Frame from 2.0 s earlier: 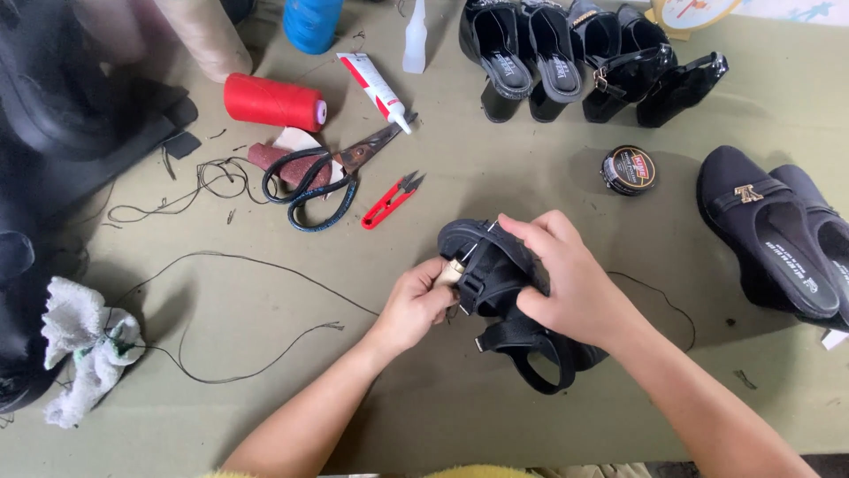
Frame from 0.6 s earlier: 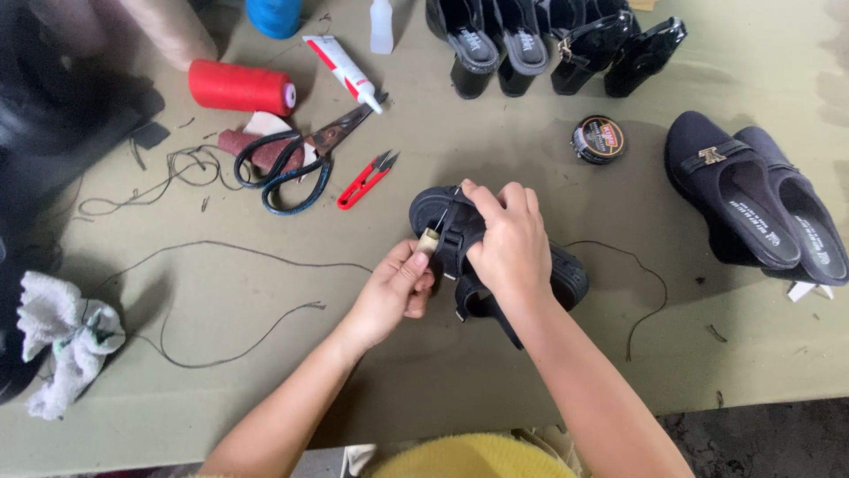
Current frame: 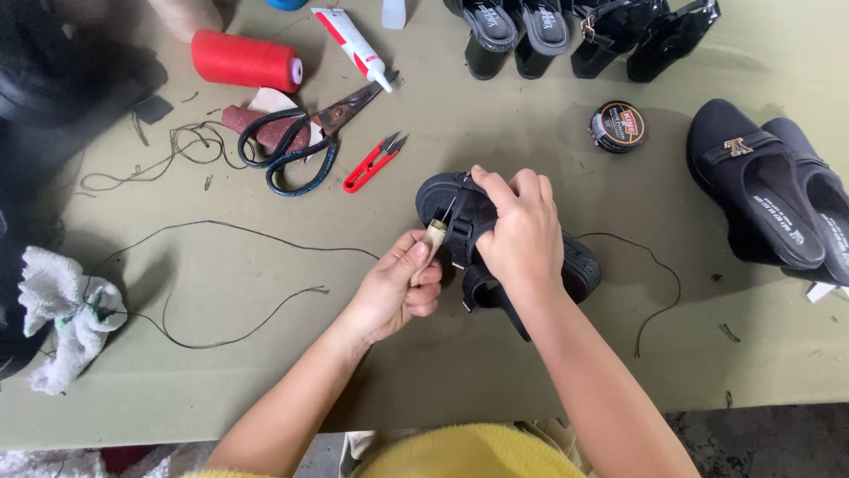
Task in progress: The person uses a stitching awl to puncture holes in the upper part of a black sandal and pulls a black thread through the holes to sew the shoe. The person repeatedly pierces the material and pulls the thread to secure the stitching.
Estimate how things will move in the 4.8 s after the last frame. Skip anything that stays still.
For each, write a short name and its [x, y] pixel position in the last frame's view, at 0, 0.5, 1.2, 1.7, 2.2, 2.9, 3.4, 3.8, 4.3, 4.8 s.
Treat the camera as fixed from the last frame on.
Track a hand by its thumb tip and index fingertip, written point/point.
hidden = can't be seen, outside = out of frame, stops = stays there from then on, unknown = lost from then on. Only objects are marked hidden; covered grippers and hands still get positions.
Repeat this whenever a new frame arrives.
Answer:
wooden-handled stitching awl: [435, 234] [433, 240] [431, 242] [429, 249] [429, 253] [431, 255] [428, 253] [428, 262] [424, 266] [426, 272]
left hand: [425, 243]/[434, 240] [422, 254]/[430, 244] [438, 268]/[425, 241] [436, 271]/[425, 247] [434, 277]/[424, 255] [432, 277]/[427, 255] [433, 284]/[416, 253] [415, 282]/[424, 268] [411, 279]/[421, 266] [413, 288]/[421, 278]
right hand: [495, 206]/[476, 176] [496, 213]/[472, 181] [491, 214]/[470, 182] [490, 216]/[471, 184] [490, 219]/[471, 186] stops

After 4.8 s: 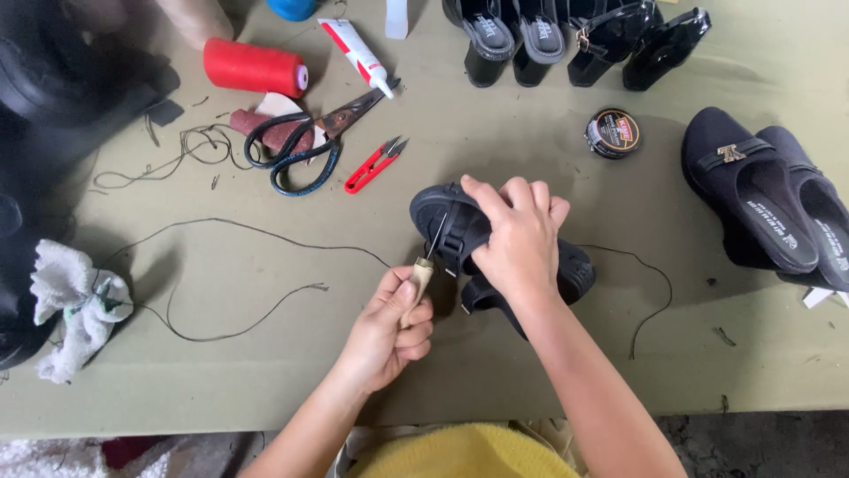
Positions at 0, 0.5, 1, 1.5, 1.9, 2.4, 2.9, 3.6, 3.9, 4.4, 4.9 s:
wooden-handled stitching awl: [423, 268] [406, 285] [399, 289] [403, 283] [406, 277] [399, 273] [406, 272] [407, 272] [398, 271] hidden hidden
long black sewing thread: [277, 236] [277, 236] [277, 236] [277, 236] [277, 236] [277, 236] [277, 236] [277, 236] [277, 234] [281, 265] [280, 259]
left hand: [410, 283]/[418, 273] [399, 304]/[406, 295] [392, 303]/[396, 299] [398, 298]/[400, 294] [404, 291]/[406, 289] [398, 285]/[400, 276] [402, 285]/[406, 276] [405, 286]/[408, 276] [390, 284]/[397, 269] [4, 383]/outside unknown
right hand: [484, 217]/[469, 191] [501, 228]/[469, 181] [502, 229]/[468, 179] [507, 239]/[469, 178] [508, 245]/[469, 180] [483, 216]/[467, 189] [477, 214]/[467, 190] [473, 213]/[468, 190] [476, 214]/[469, 189] [505, 255]/[472, 186] [478, 250]/[488, 195]

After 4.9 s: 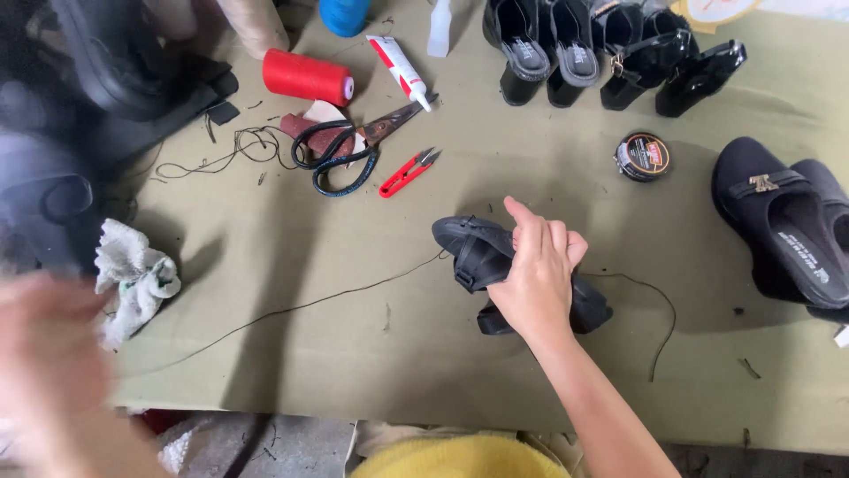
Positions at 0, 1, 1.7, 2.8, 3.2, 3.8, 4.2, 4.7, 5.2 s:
black strappy sandal: [501, 281] [500, 258] [503, 251] [496, 249] [498, 249] [498, 254] [491, 250] [498, 254] [499, 253]
long black sewing thread: [310, 255] [311, 233] [316, 224] [317, 226] [318, 224] [316, 224] [311, 222] [316, 222] [341, 212]
right hand: [498, 259]/[512, 207] [495, 207]/[496, 219] [546, 172]/[535, 185] [481, 186]/[480, 185] [470, 197]/[478, 187] [483, 180]/[482, 189] [501, 176]/[502, 188] [500, 164]/[498, 168] [551, 146]/[549, 142]

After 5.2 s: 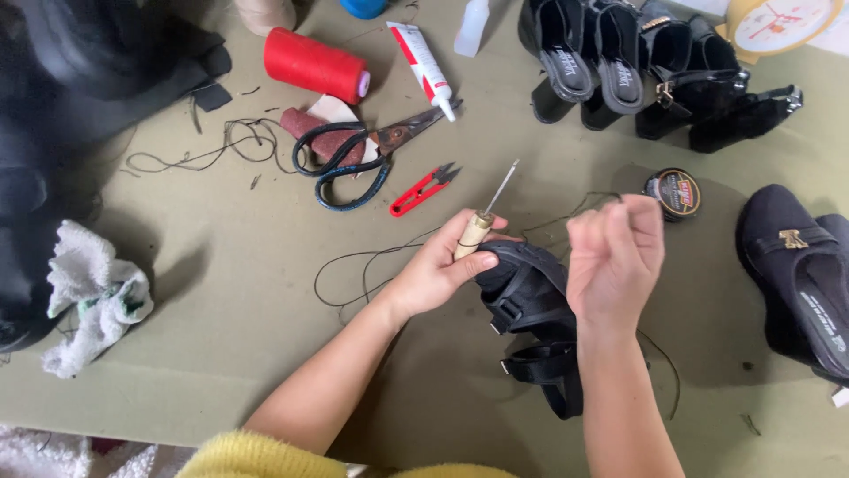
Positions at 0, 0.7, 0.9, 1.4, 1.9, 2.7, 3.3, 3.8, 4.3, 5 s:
black strappy sandal: [541, 319] [567, 343] [565, 341] [561, 336] [565, 337] [567, 339] [566, 339] [565, 336] [566, 337] [558, 331]
long black sewing thread: [363, 255] [366, 263] [366, 262] [365, 258] [365, 259] [365, 260] [658, 279] [677, 314] [693, 344] [370, 265]
left hand: [496, 260]/[505, 222] [504, 280]/[516, 242] [499, 277]/[512, 240] [501, 272]/[512, 233] [498, 271]/[508, 231] [498, 273]/[511, 235] [496, 265]/[507, 235] [495, 264]/[506, 227] [496, 266]/[507, 228] [493, 257]/[498, 225]
right hand: [618, 207]/[617, 203] [527, 261]/[520, 242] [585, 224]/[579, 228] [523, 260]/[509, 249] [550, 256]/[525, 231] [576, 292]/[538, 274] [791, 295]/[765, 251] unknown

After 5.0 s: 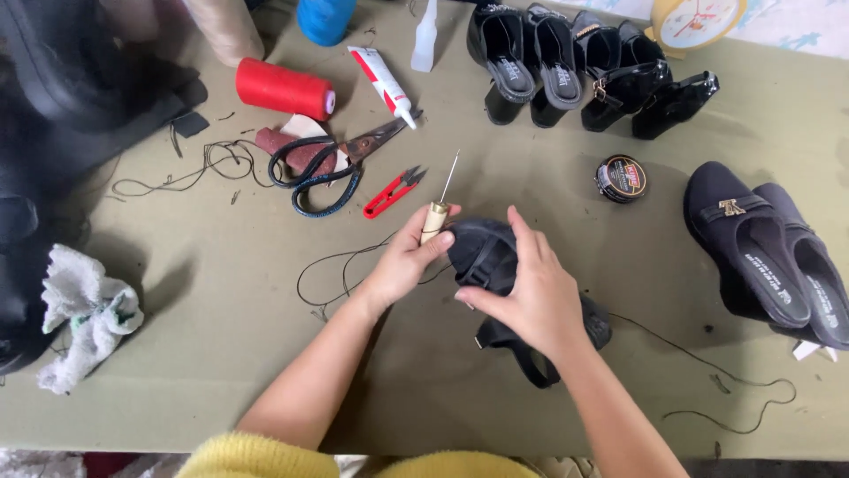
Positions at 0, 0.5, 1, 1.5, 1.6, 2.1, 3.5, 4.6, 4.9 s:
black strappy sandal: [515, 295] [514, 291] [510, 293] [509, 295] [507, 293] [508, 292] [506, 301] [508, 314] [508, 315]
wooden-handled stitching awl: [436, 216] [377, 279] [365, 297] [413, 323] [416, 325] [413, 337] [179, 309] [425, 256] [424, 260]
long black sewing thread: [342, 255] [375, 255] [433, 312] [380, 318] [380, 317] [381, 319] [248, 293] [328, 250] [325, 250]
left hand: [452, 237]/[455, 210] [401, 291]/[398, 295] [394, 305]/[397, 306] [415, 339]/[428, 322] [413, 344]/[429, 327] [402, 359]/[402, 358] [193, 333]/[194, 299] [456, 274]/[468, 243] [456, 277]/[466, 247]
right hand: [461, 296]/[512, 212] [478, 279]/[516, 205] [471, 280]/[518, 205] [475, 274]/[515, 206] [478, 269]/[512, 206] [483, 261]/[506, 208] [473, 286]/[503, 227] [497, 284]/[501, 268] [504, 271]/[504, 275]

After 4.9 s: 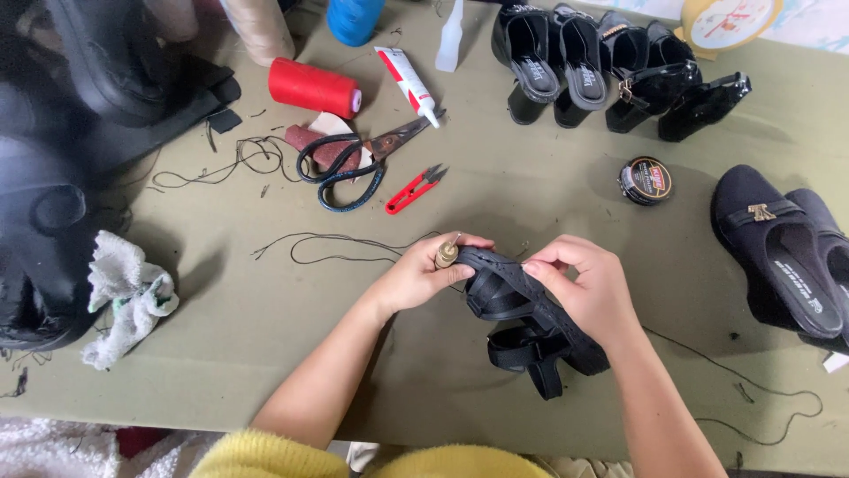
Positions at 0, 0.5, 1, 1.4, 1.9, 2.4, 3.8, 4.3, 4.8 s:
black strappy sandal: [528, 311] [532, 314] [534, 315] [541, 318] [524, 281] [522, 288] [536, 300] [527, 296] [527, 297]
wooden-handled stitching awl: [447, 254] [447, 254] [448, 252] [451, 263] [455, 246] [459, 278] [484, 252] [493, 246] [492, 242]
long black sewing thread: [350, 242] [580, 309] [655, 346] [366, 248] stops
left hand: [477, 272]/[489, 242] [475, 270]/[489, 247] [475, 270]/[488, 245] [480, 272]/[491, 244] [476, 261]/[476, 221] [485, 274]/[489, 230] [471, 267]/[475, 242] [464, 262]/[490, 237] [463, 254]/[486, 234]
right hand: [526, 267]/[526, 271] [601, 323]/[604, 337] [774, 406]/[773, 396] [648, 347]/[651, 309] [482, 272]/[520, 233] [495, 303]/[529, 247] [558, 279]/[547, 248] [551, 282]/[547, 273] [552, 281]/[547, 274]

